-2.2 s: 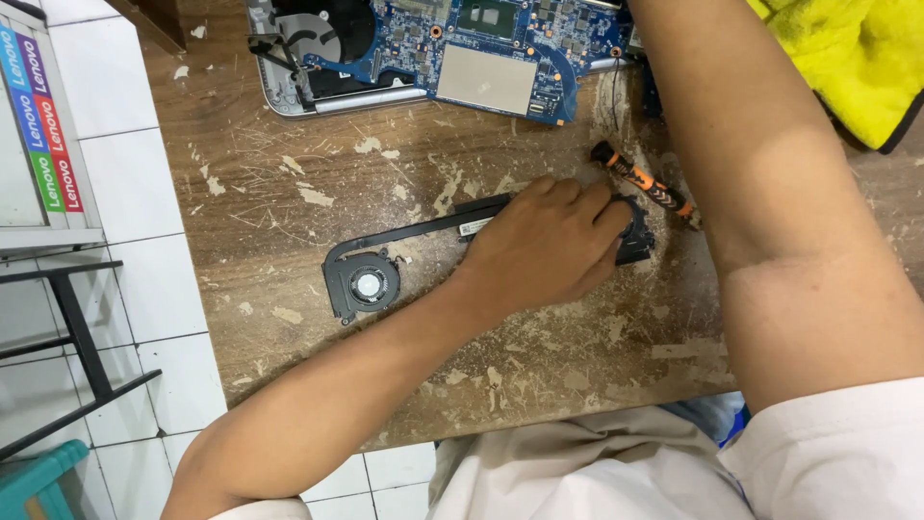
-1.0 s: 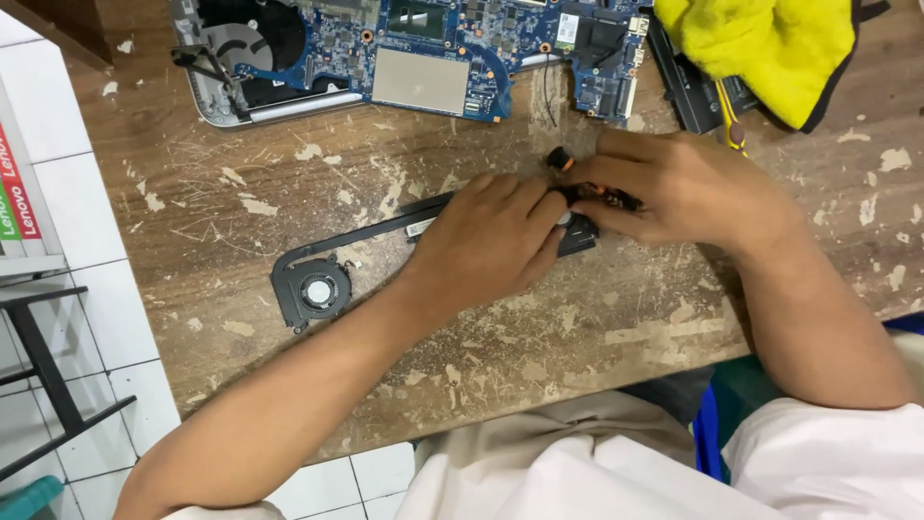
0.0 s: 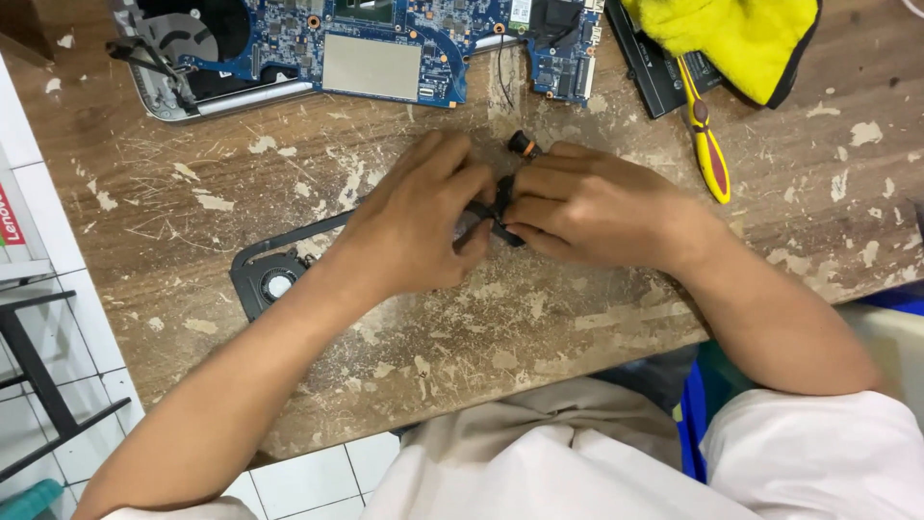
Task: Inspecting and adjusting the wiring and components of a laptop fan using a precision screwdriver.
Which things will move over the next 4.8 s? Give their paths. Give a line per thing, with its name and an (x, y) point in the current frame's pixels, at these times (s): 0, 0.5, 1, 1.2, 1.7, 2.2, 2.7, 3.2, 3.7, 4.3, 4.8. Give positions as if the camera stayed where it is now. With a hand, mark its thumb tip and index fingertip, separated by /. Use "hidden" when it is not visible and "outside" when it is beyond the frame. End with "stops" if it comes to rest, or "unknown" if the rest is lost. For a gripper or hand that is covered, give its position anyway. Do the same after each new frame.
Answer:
black heatsink and heat pipe assembly: (368, 220) (366, 218) (366, 220) (365, 221) (366, 220) (371, 218) (374, 217) (362, 209) (323, 198) (300, 209) (283, 232)
small laptop blower fan: (500, 214) hidden hidden hidden hidden (524, 202) stops
orange and black precision screwdriver: (534, 152) (534, 152) (534, 152) (534, 152) (534, 152) (534, 152) (534, 152) (585, 168) (594, 149) (643, 96) (627, 153)
left hand: (484, 232)/(484, 199) (486, 231)/(473, 209) (486, 231)/(475, 209) (485, 231)/(474, 210) (487, 230)/(473, 209) (485, 232)/(476, 210) (481, 224)/(478, 198) (465, 208)/(454, 187) (418, 166)/(393, 153) (391, 167)/(372, 162) (364, 213)/(364, 195)
right hand: (514, 220)/(520, 220) (506, 221)/(517, 211) (532, 203)/(524, 217) (529, 200)/(527, 219) (515, 196)/(519, 217) (552, 186)/(551, 179) (590, 190)/(592, 184) (579, 180)/(580, 169) (611, 171)/(587, 130) (638, 100)/(641, 89) unknown

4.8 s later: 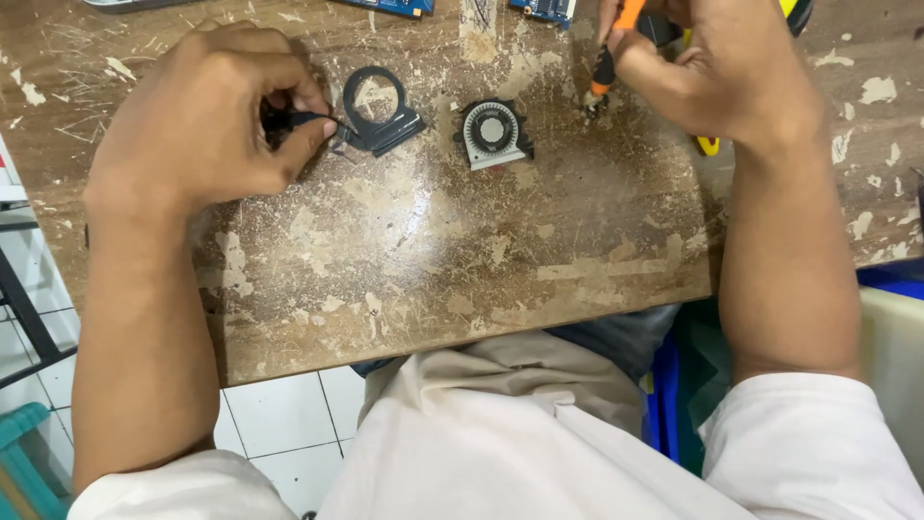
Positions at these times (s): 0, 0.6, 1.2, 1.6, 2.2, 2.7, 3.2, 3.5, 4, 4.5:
black heatsink and heat pipe assembly: (224, 144) (235, 159) (234, 158) (247, 172) (245, 169) (245, 172) (243, 172) (243, 171) (234, 169) (235, 169)
orange and black precision screwdriver: (603, 79) (573, 155) (557, 153) (496, 84) (462, 64) outside outside outside outside outside
blue laptop motherboard: (393, 4) (393, 4) (393, 4) (393, 4) (393, 4) (393, 4) (393, 4) outside outside outside
left hand: (316, 133)/(318, 114) (383, 135)/(360, 86) (397, 170)/(376, 131) (426, 199)/(403, 178) (438, 173)/(404, 179) (434, 165)/(418, 160) (434, 167)/(417, 162) (434, 166)/(415, 164) (424, 144)/(406, 143) (424, 143)/(409, 127)

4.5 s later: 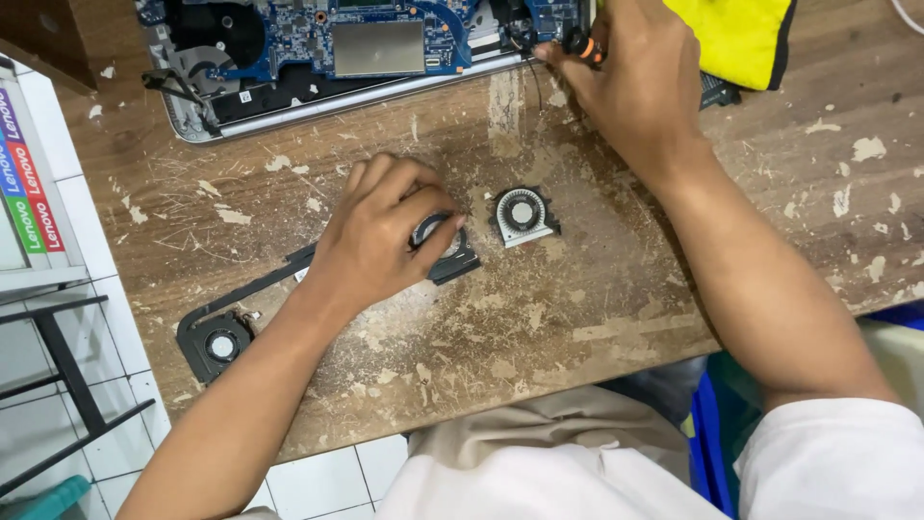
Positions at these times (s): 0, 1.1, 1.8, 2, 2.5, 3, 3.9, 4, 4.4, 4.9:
orange and black precision screwdriver: (589, 49) (535, 143) (538, 144) (537, 142) (544, 135) (549, 133) (552, 134) (556, 135) (534, 112) (534, 112)
blue laptop motherboard: (396, 22) (391, 40) stops
left hand: (463, 224)/(449, 212) (469, 233)/(461, 196) (467, 234)/(460, 195) (467, 235)/(460, 195) (469, 234)/(468, 194) (475, 251)/(478, 192) (475, 247)/(470, 194) (475, 244)/(468, 193) (477, 236)/(476, 190) (455, 212)/(433, 195)
right hand: (538, 50)/(588, 0) (527, 157)/(515, 122) (523, 169)/(589, 133) (520, 170)/(596, 132) (542, 149)/(576, 138) (553, 142)/(577, 137) (541, 156)/(579, 144) (539, 178)/(567, 158) (540, 257)/(519, 194) (535, 256)/(533, 201)

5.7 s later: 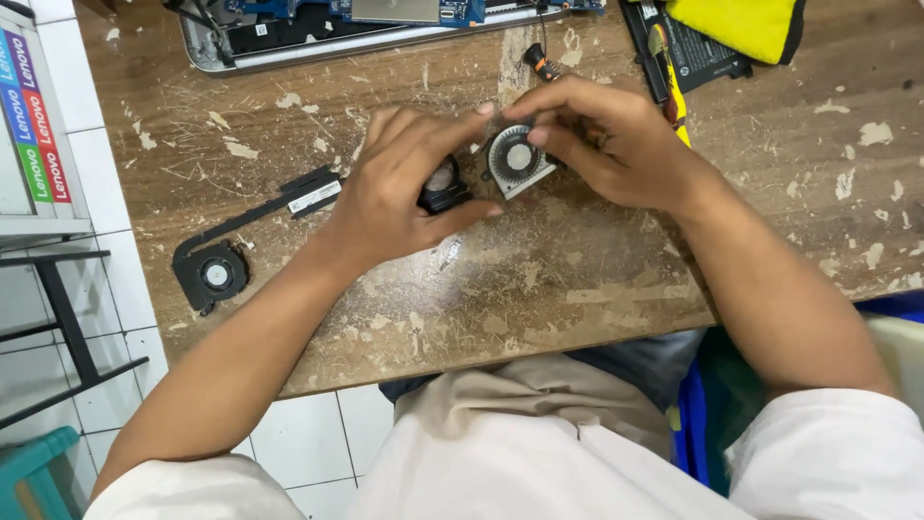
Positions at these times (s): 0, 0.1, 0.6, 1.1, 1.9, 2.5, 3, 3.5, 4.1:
small laptop blower fan: (518, 159) (506, 168) (479, 153) (471, 155) (466, 161) (466, 157) (466, 153) (458, 152) (482, 167)
yellow and red toothbrush: (674, 101) (674, 101) (674, 101) (674, 101) (674, 101) (674, 101) (674, 101) (674, 101) (677, 155)
left hand: (500, 212)/(481, 122) (508, 222)/(484, 121) (489, 190)/(454, 110) (481, 188)/(443, 118) (482, 195)/(441, 132) (483, 194)/(443, 132) (478, 191)/(441, 124) (465, 186)/(437, 120) (481, 195)/(471, 127)
right hand: (530, 140)/(510, 116) (519, 148)/(502, 125) (524, 203)/(505, 133) (546, 232)/(534, 173) (537, 254)/(505, 171) (544, 243)/(566, 213) (524, 243)/(546, 189) (535, 232)/(583, 188) (628, 67)/(656, 50)

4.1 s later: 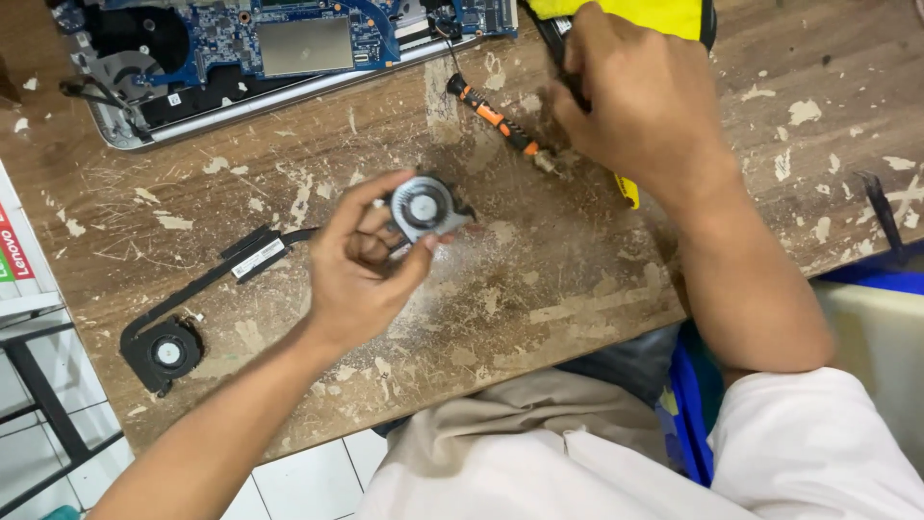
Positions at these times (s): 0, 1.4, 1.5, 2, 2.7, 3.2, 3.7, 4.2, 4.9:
small laptop blower fan: (424, 208) (478, 184) (480, 186) (470, 186) (479, 192) (480, 192) (478, 188) (467, 180) (485, 191)
yellow and red toothbrush: (618, 166) (575, 126) (574, 136) (553, 153) (543, 175) (546, 161) (562, 144) (549, 175) (548, 164)
left hand: (429, 236)/(403, 174) (483, 216)/(475, 154) (477, 215)/(476, 153) (483, 209)/(465, 155) (487, 211)/(481, 163) (489, 210)/(483, 161) (486, 207)/(478, 160) (456, 184)/(462, 152) (498, 223)/(481, 160)
right hand: (557, 85)/(579, 66) (545, 119)/(523, 102) (541, 130)/(497, 111) (520, 166)/(522, 164) (511, 174)/(514, 174) (518, 168)/(518, 171) (533, 160)/(532, 160) (526, 185)/(524, 186) (519, 174)/(517, 172)

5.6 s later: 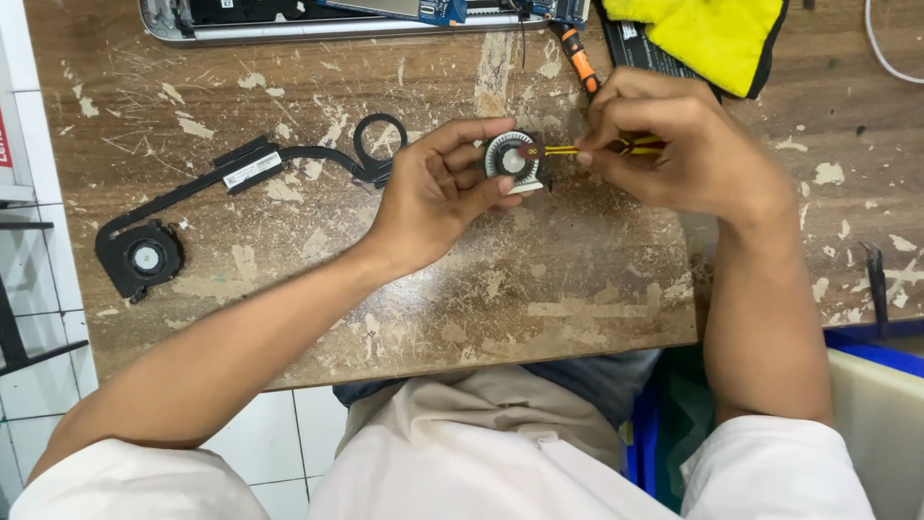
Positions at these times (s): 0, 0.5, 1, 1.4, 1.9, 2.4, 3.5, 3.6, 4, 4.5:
yellow and red toothbrush: (612, 147) (579, 164) (578, 174) (604, 165) (581, 174) (585, 175) (566, 169) (566, 166) (572, 159) (603, 155)
left hand: (512, 189)/(512, 130) (517, 205)/(518, 128) (512, 199)/(515, 129) (510, 199)/(512, 124) (485, 158)/(500, 123) (482, 156)/(498, 124) (480, 157)/(505, 133) (485, 165)/(508, 129) (513, 193)/(512, 133) (502, 180)/(500, 119)
right hand: (585, 156)/(583, 152) (542, 173)/(543, 168) (545, 180)/(543, 173) (575, 179)/(576, 175) (552, 185)/(548, 182) (554, 185)/(551, 185) (526, 173)/(533, 173) (527, 167)/(533, 167) (541, 155)/(546, 154) (571, 162)/(569, 158)

